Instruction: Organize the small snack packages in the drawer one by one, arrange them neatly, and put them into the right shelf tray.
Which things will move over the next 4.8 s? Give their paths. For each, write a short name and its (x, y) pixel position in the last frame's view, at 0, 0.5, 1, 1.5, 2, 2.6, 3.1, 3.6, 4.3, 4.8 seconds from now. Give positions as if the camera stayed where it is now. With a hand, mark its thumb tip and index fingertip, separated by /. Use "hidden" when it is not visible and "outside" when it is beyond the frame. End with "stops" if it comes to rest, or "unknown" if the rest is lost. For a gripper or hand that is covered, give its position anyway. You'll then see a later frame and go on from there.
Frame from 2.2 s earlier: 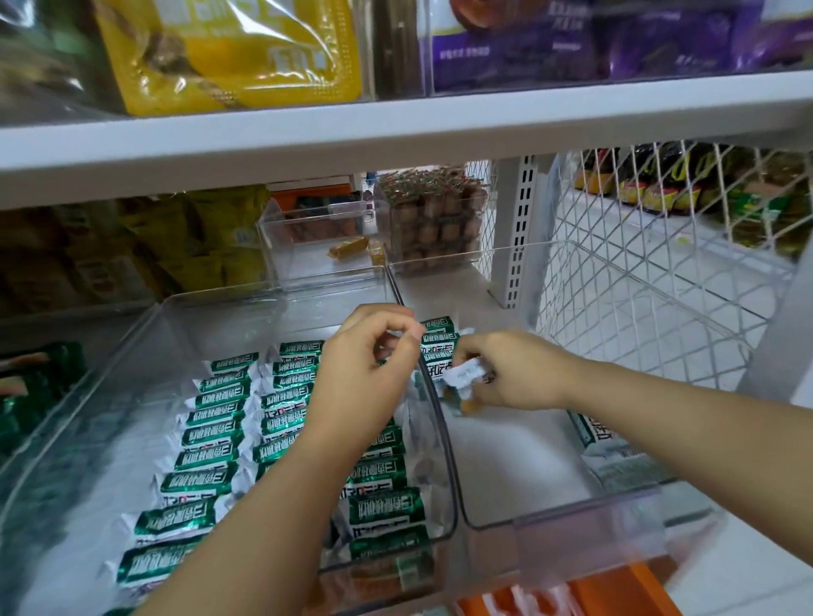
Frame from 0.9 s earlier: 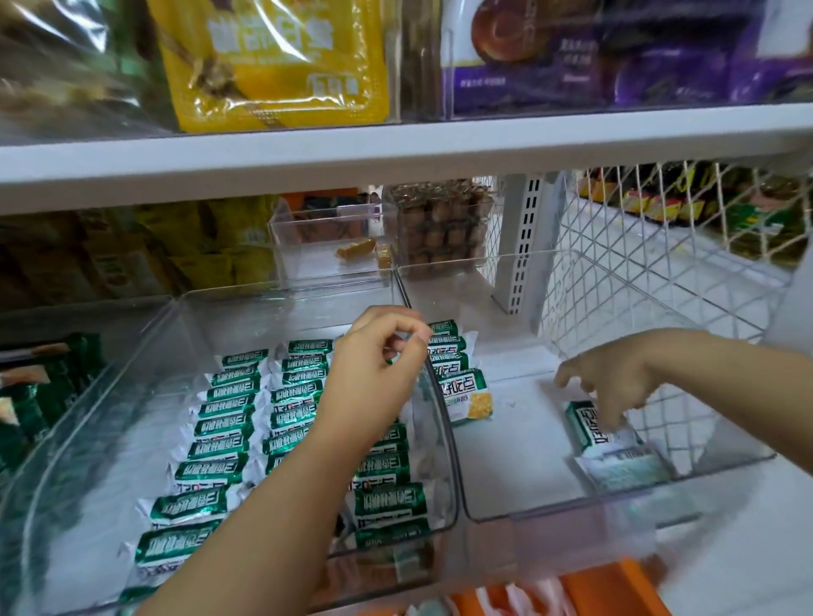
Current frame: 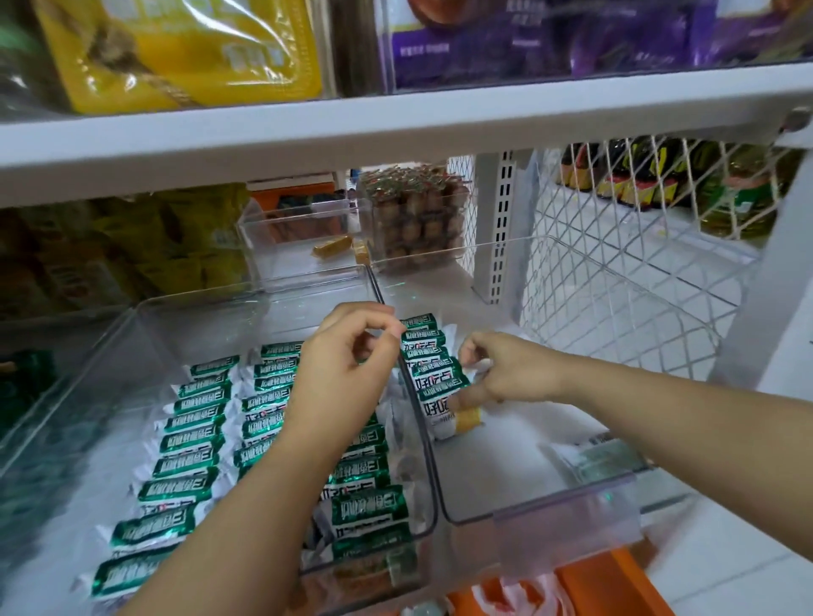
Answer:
small green and white snack packet: (600, 460) (600, 460) (616, 445) (646, 353) (675, 371) (605, 327) (489, 416) (449, 420) (464, 484) hidden
left hand: (395, 324)/(410, 334) (444, 311)/(462, 309) (606, 452)/(596, 412) (631, 381)/(656, 327) (697, 401)/(678, 325) (592, 383)/(583, 276) (452, 364)/(461, 322) (432, 356)/(443, 335) (361, 505)/(388, 474) outside
right hand: (446, 405)/(462, 369) (519, 375)/(512, 338) (731, 447)/(724, 450) (710, 341)/(696, 340) (653, 388)/(670, 358) (587, 349)/(583, 294) (498, 432)/(486, 388) (460, 431)/(454, 389) (480, 449)/(473, 425) outside

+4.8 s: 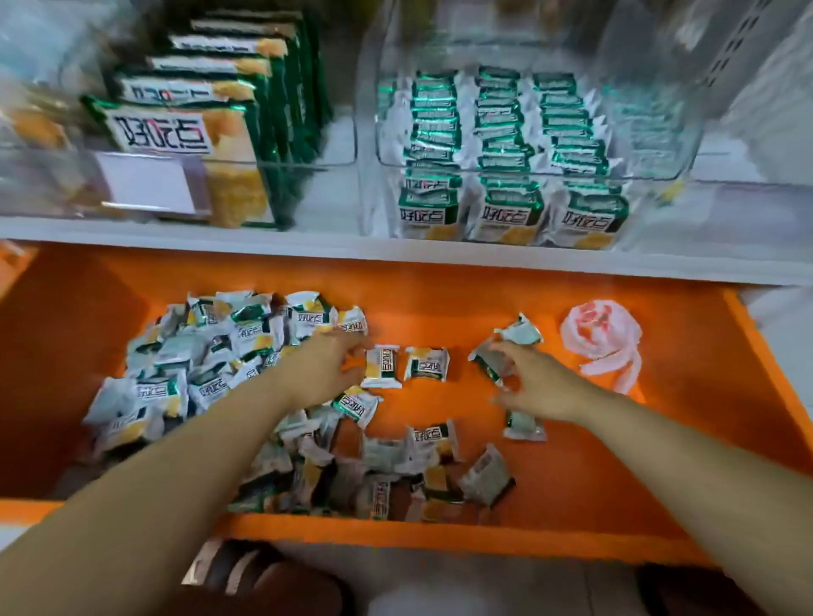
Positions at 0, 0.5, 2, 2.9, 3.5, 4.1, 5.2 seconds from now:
bunch of green and white snack packets: (413, 457) (413, 457) (389, 437) (393, 438) (381, 450) (383, 447) (626, 264)
left hand: (364, 365)/(374, 338) (319, 386)/(297, 340) (372, 441)/(382, 380) (378, 435)/(389, 389) (366, 454)/(386, 388) (378, 446)/(392, 380) (619, 286)/(738, 105)
right hand: (486, 399)/(483, 348) (453, 394)/(469, 344) (427, 484)/(400, 397) (414, 466)/(403, 398) (407, 493)/(394, 391) (401, 473)/(380, 422) (654, 344)/(693, 231)

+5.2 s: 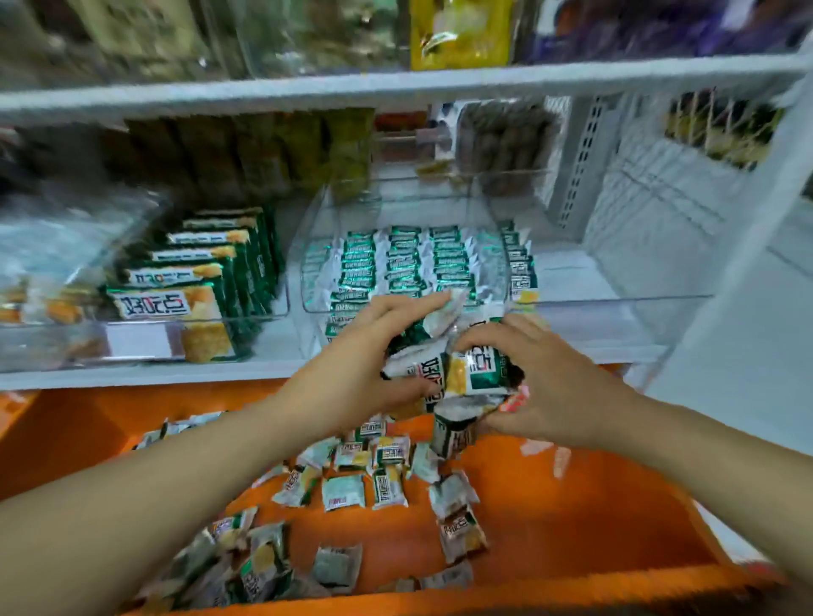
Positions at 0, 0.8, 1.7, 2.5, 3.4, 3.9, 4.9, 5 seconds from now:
bunch of green and white snack packets: (451, 368) (604, 243) hidden hidden hidden hidden hidden hidden
small green and white snack packet: hidden hidden (605, 211) (665, 170) (546, 272) (528, 275) stops
small green and white snack packet: hidden hidden (701, 191) (731, 168) (561, 279) (531, 288) stops
small green and white snack packet: hidden hidden (631, 275) (631, 275) hidden hidden (600, 253) (594, 253)
left hand: (438, 385)/(452, 290) (609, 230)/(607, 175) (601, 212)/(603, 186) (672, 192)/(648, 167) (503, 219)/(513, 216) stops
right hand: (467, 420)/(450, 352) (607, 258)/(612, 212) (626, 224)/(658, 186) (675, 181)/(667, 174) (545, 306)/(531, 272) (535, 315)/(531, 271) (589, 281)/(597, 248) (580, 283)/(585, 244)

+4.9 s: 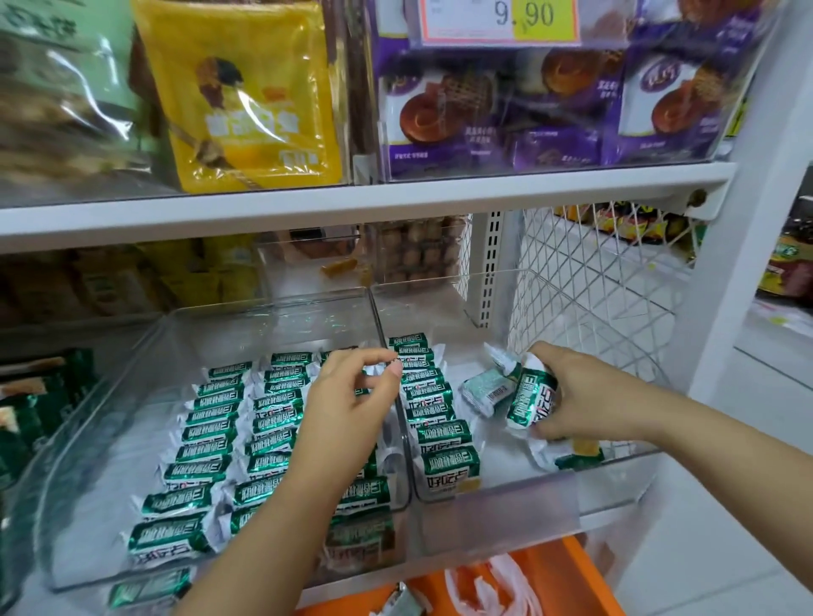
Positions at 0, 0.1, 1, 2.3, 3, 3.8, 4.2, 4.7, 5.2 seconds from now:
small green and white snack packet: (531, 396) (524, 407) (450, 487) (456, 478) (445, 466) (445, 476) stops
small green and white snack packet: (574, 455) (574, 455) hidden (567, 438) (521, 460) (475, 514) (464, 518) stops
left hand: (399, 360)/(408, 355) (398, 360)/(407, 356) (396, 360)/(403, 355) (491, 437)/(501, 431) (475, 437)/(480, 434) (450, 466)/(449, 448) (467, 461)/(459, 409) (424, 362)/(442, 351) (413, 364)/(433, 353)
right hand: (525, 432)/(525, 383) (513, 448)/(511, 387) (464, 478)/(495, 469) (571, 444)/(549, 418) (538, 460)/(500, 443) (515, 460)/(494, 480) (475, 460)/(476, 468) (473, 442)/(469, 406) (482, 480)/(452, 434)

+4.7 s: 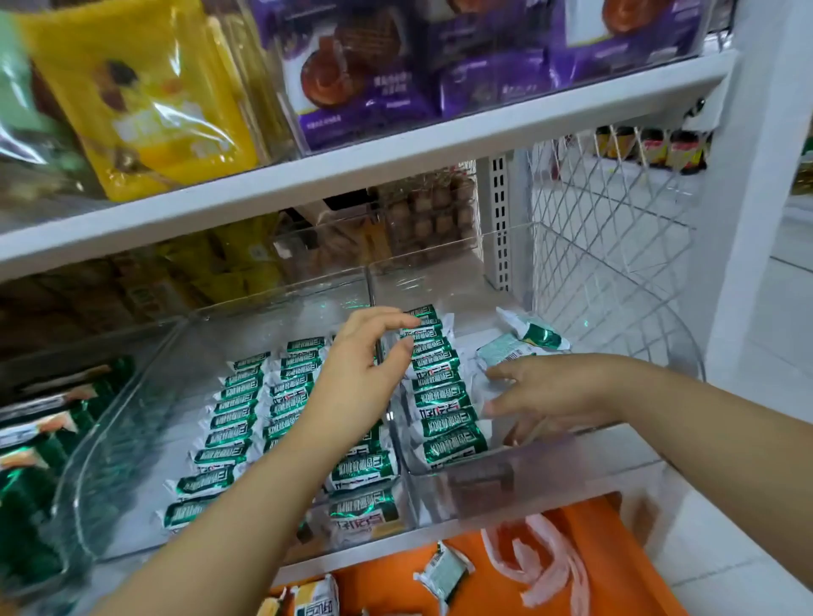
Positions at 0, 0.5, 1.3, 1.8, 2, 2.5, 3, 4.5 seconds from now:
small green and white snack packet: (503, 352) (503, 352) (503, 352) (493, 370) (524, 342) (567, 436) (487, 417) (498, 312)
small green and white snack packet: (536, 333) (536, 333) (524, 334) (550, 359) (564, 373) (620, 468) (672, 396) (499, 332)
left hand: (411, 335)/(428, 322) (400, 339)/(418, 325) (399, 338)/(412, 332) (398, 334)/(412, 337) (406, 338)/(417, 331) (567, 446)/(594, 405) (486, 379)/(473, 380) (391, 352)/(389, 334)
right hand: (476, 410)/(477, 374) (489, 448)/(461, 403) (527, 369)/(495, 337) (506, 387)/(492, 346) (527, 368)/(529, 339) (567, 494)/(544, 416) (663, 400)/(643, 281) (511, 357)/(509, 319)

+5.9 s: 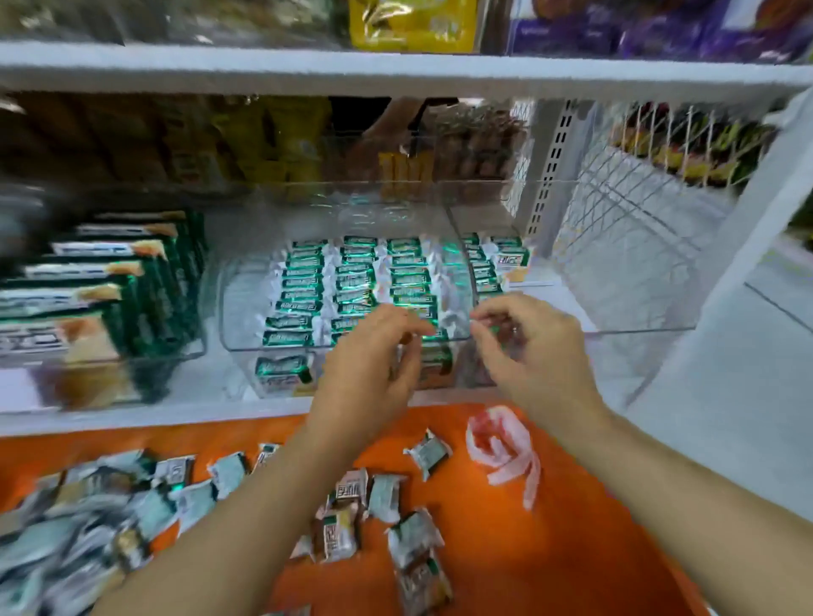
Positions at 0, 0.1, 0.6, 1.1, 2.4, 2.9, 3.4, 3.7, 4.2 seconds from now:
bunch of green and white snack packets: (108, 495) (108, 495) (108, 495) outside (163, 553) (164, 554) (172, 566) (167, 571) (162, 571)
left hand: (419, 337)/(432, 328) (375, 414)/(390, 404) (84, 532)/(98, 495) (13, 587)/(16, 513) outside/(237, 521) (205, 602)/(231, 523) (206, 605)/(235, 550) (202, 603)/(236, 550) (211, 598)/(238, 557)
right hand: (478, 322)/(468, 316) (411, 406)/(404, 402) (198, 530)/(196, 484) (56, 576)/(40, 501) (250, 585)/(256, 515) (263, 585)/(251, 520) (264, 613)/(248, 545) outside/(241, 557) outside/(242, 570)

